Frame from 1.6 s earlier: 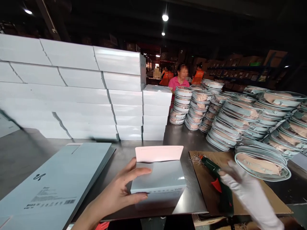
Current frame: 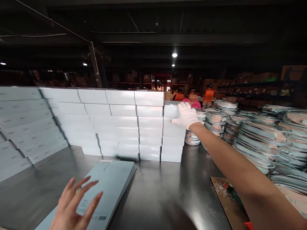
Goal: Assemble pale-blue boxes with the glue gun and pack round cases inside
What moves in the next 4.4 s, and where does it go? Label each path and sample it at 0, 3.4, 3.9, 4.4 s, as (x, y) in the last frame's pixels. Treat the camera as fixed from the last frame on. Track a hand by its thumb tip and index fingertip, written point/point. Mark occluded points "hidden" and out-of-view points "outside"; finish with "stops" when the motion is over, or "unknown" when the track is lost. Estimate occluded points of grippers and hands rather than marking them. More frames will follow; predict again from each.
pale-blue box: (102, 190) outside outside outside
green glue gun: (235, 198) hidden hidden outside
left hand: (92, 187)/(92, 180) outside outside outside

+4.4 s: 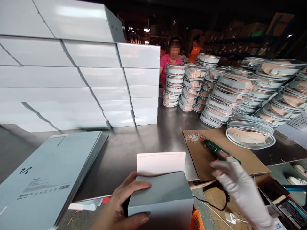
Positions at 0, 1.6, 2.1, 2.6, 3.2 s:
pale-blue box: (161, 195) hidden hidden (152, 181) (157, 162)
round clear case with pale-blue trim: (250, 134) (252, 135) (285, 135) hidden (151, 159)

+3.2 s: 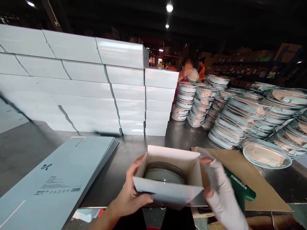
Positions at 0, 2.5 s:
pale-blue box: (168, 179) (168, 173)
left hand: (149, 195)/(143, 158) (155, 187)/(159, 166)

